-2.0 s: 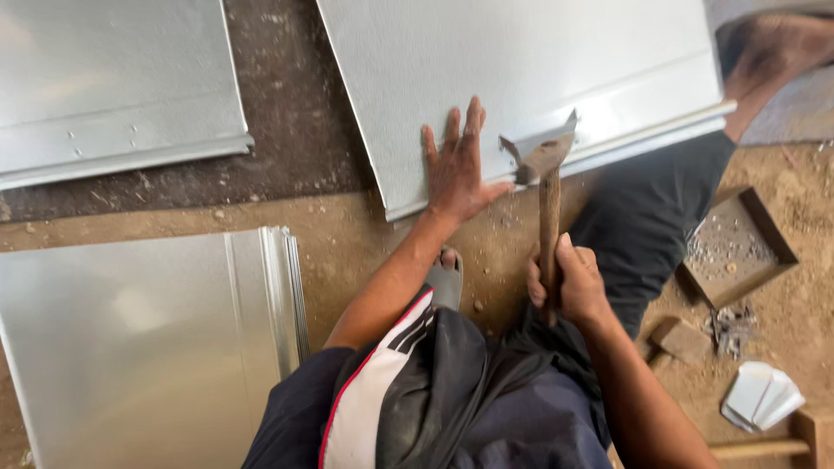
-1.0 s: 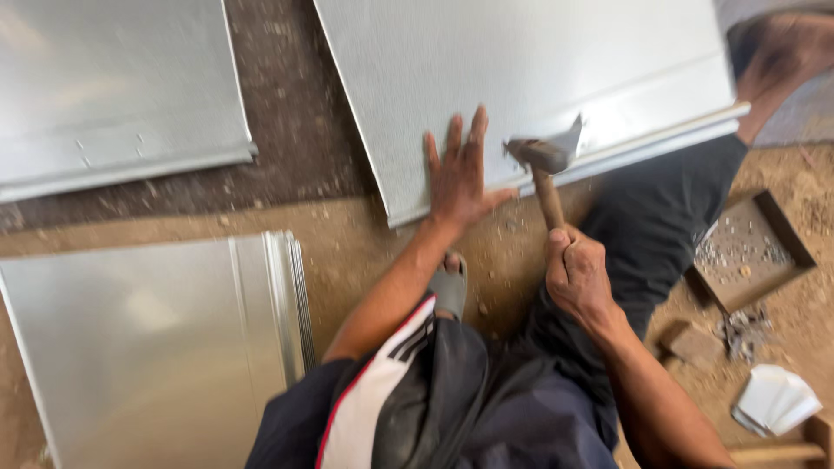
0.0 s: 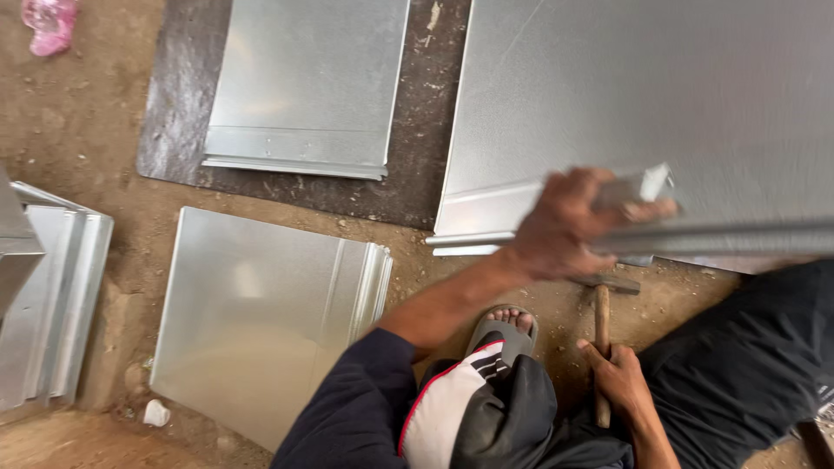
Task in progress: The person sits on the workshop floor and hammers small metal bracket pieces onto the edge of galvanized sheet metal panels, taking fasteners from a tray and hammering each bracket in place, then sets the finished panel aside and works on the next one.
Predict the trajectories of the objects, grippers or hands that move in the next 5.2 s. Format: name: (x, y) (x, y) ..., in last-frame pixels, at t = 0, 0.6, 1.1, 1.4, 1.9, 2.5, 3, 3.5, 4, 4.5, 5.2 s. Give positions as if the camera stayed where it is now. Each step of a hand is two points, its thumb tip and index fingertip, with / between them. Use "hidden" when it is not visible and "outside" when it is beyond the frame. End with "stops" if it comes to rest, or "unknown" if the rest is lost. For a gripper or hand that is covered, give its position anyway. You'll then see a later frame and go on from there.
wooden-handled metal hammer: (602, 326) (607, 328) (630, 354) stops
galvanized sheet metal panel: (645, 111) (267, 51) (308, 119) (347, 68) stops
galvanized sheet metal panel: hidden hidden hidden outside outside hidden hidden outside outside (728, 135) (663, 167)
left hand: (641, 243)/(664, 204) (228, 79)/(198, 54) (266, 171)/(275, 171) (238, 140)/(237, 151) (716, 200)/(730, 180) (702, 202)/(718, 172) (705, 197)/(713, 173) (715, 192)/(722, 168) (679, 160)/(725, 132) (543, 130)/(535, 106) (489, 153)/(489, 138)
right hand: (585, 342)/(594, 370) (585, 345)/(593, 369) (604, 373)/(613, 380) (628, 378)/(649, 363) outside outside outside outside outside (701, 318)/(690, 321) (782, 294)/(764, 295)

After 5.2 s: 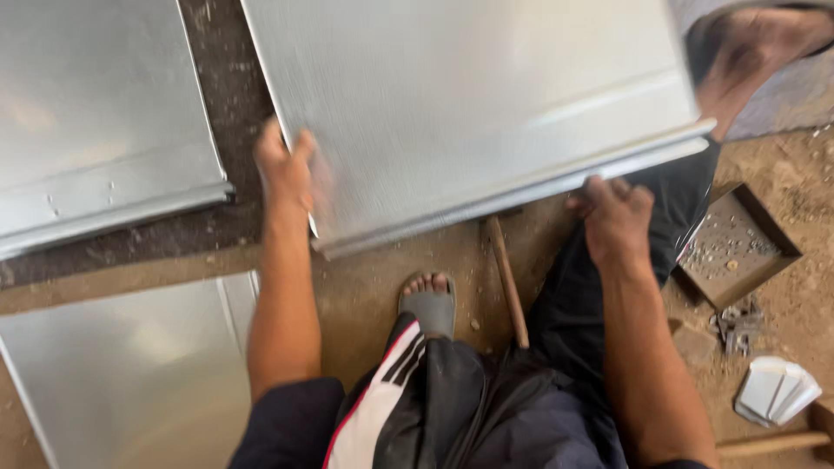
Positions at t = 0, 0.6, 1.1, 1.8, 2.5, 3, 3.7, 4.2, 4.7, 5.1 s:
galvanized sheet metal panel: (469, 94) (466, 109) (454, 102) (466, 107) stops
left hand: (310, 129)/(304, 112) (313, 133)/(304, 121) (295, 149)/(288, 144) (377, 156)/(360, 138) (454, 179)/(459, 173) (454, 179)/(462, 168) (398, 197)/(362, 155) (438, 197)/(365, 136) stops
right hand: (596, 173)/(585, 178) (551, 201)/(538, 203) (748, 342)/(742, 337) unknown

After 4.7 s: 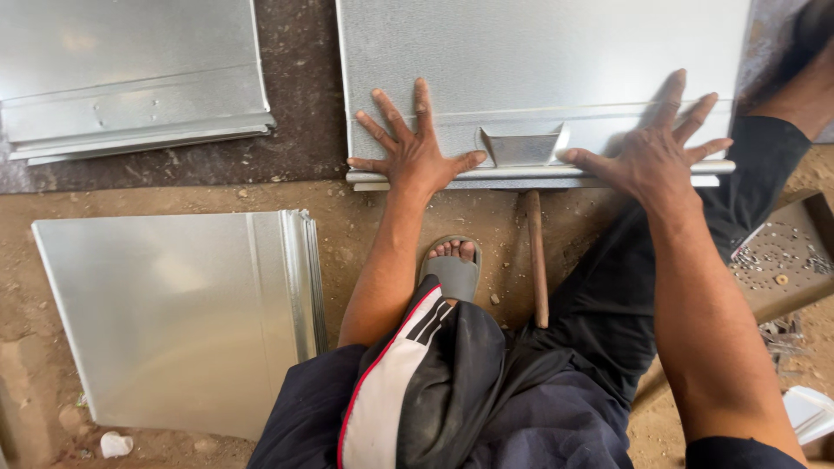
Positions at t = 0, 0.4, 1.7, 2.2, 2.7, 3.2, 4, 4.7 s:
wooden-handled metal hammer: (537, 248) (537, 248) (537, 248) (537, 248) (537, 248) (537, 248) (537, 248) (582, 254)
galvanized sheet metal panel: (541, 72) (541, 72) (541, 72) (541, 72) (541, 72) (541, 72) (569, 65) (555, 72)
small metal bracket: (524, 147) (524, 147) (530, 150) (514, 144) (546, 139) (546, 144) (561, 117) (549, 144)
left hand: (485, 161)/(420, 83) (483, 160)/(420, 83) (507, 156)/(506, 117) (550, 210)/(562, 182) (547, 186)/(546, 124) (516, 151)/(543, 125) (517, 160)/(557, 91) (515, 170)/(546, 127)
right hand: (568, 153)/(616, 162) (569, 155)/(619, 158) (694, 148)/(727, 135) unknown

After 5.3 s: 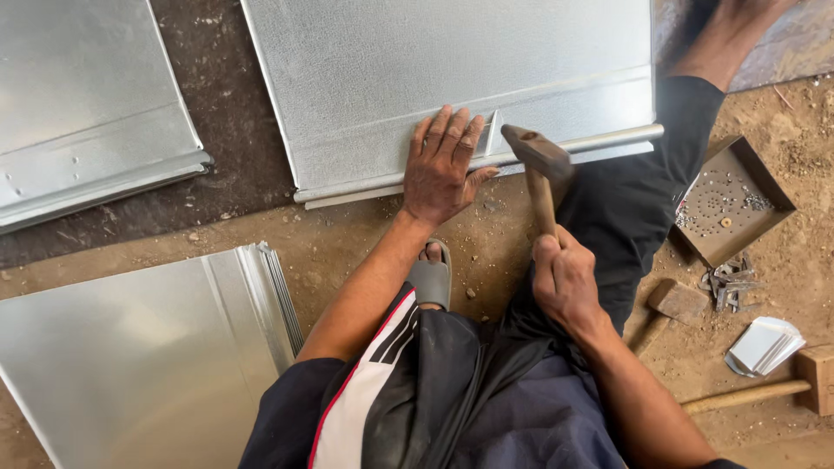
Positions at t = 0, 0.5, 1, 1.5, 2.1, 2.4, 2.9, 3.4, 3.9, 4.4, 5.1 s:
wooden-handled metal hammer: (542, 202) (566, 219) (533, 183) (538, 194) (632, 248) (599, 217) (544, 195) (532, 196) (537, 196) (546, 171) (504, 236)
right hand: (549, 227)/(541, 249) (558, 241)/(547, 256) (541, 229)/(543, 260) (541, 231)/(538, 254) (580, 257)/(550, 260) (553, 242)/(545, 267) (546, 223)/(533, 253) (528, 226)/(529, 247) (550, 209)/(546, 243) (554, 181)/(544, 215) (546, 225)/(567, 199)

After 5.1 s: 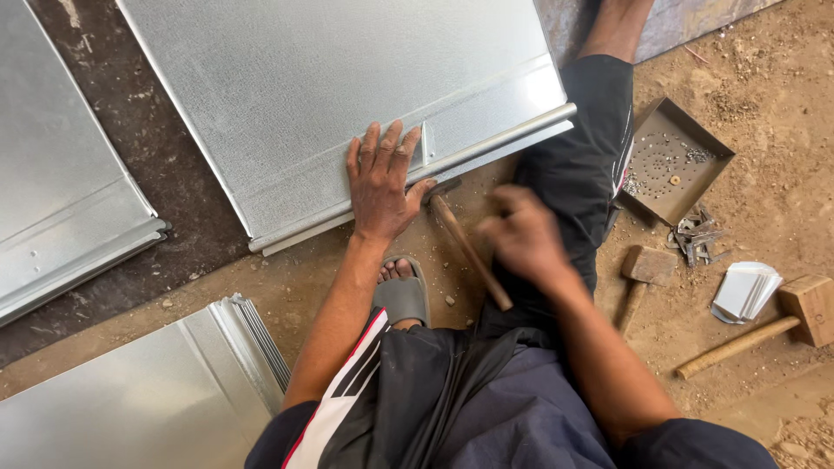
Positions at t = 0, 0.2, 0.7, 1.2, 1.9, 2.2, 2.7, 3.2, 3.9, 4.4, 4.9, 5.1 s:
wooden-handled metal hammer: (460, 238) (460, 238) (460, 238) (460, 238) (460, 238) (477, 244) (483, 178) (462, 181) (458, 176) (453, 179) (525, 202) (475, 172)
left hand: (436, 186)/(419, 133) (436, 185)/(416, 133) (436, 184)/(415, 130) (400, 171)/(413, 132) (403, 185)/(413, 125) (406, 188)/(415, 139) (447, 193)/(414, 142) (443, 179)/(415, 136) stops
right hand: (498, 223)/(512, 193) (646, 167)/(650, 160) (644, 172)/(636, 185) (511, 196)/(509, 189) (454, 194)/(467, 180) (486, 284)/(505, 295) (497, 214)/(500, 244) (480, 207)/(491, 237) (474, 214)/(486, 244) (472, 207)/(486, 234) (505, 221)/(494, 233) (486, 212)/(490, 236)

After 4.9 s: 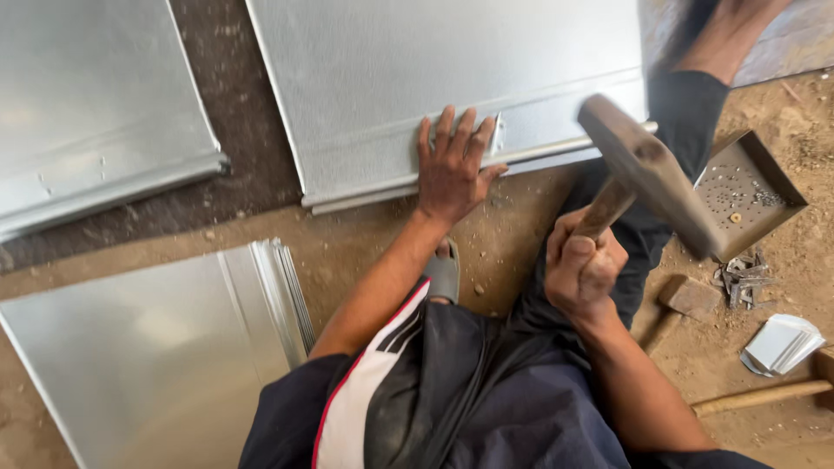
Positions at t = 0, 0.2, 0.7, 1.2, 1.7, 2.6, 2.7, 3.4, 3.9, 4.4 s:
wooden-handled metal hammer: (612, 202) (559, 164) (665, 275) (551, 174) (530, 169) (568, 194) (558, 235) (508, 251) stops
galvanized sheet metal panel: (456, 76) (456, 76) (456, 76) (456, 76) (456, 76) (456, 76) (456, 76) (456, 76) (456, 76) (509, 61)
small metal bracket: (496, 137) (496, 135) (492, 138) (495, 136) (494, 133) (503, 132) (507, 132) (543, 121) (513, 124) (513, 124)
left hand: (505, 171)/(489, 121) (506, 170)/(490, 119) (505, 170)/(488, 120) (507, 171)/(489, 122) (507, 170)/(489, 120) (503, 176)/(491, 120) (492, 186)/(490, 121) (509, 178)/(511, 114) (432, 184)/(425, 160) (454, 161)/(453, 154)
right hand: (576, 219)/(557, 230) (551, 208)/(548, 233) (597, 257)/(576, 238) (549, 205)/(543, 239) (532, 200)/(537, 225) (563, 217)/(553, 255) (528, 256)/(546, 287) (690, 190)/(698, 189) (728, 193)/(720, 198) (497, 200)/(496, 193)

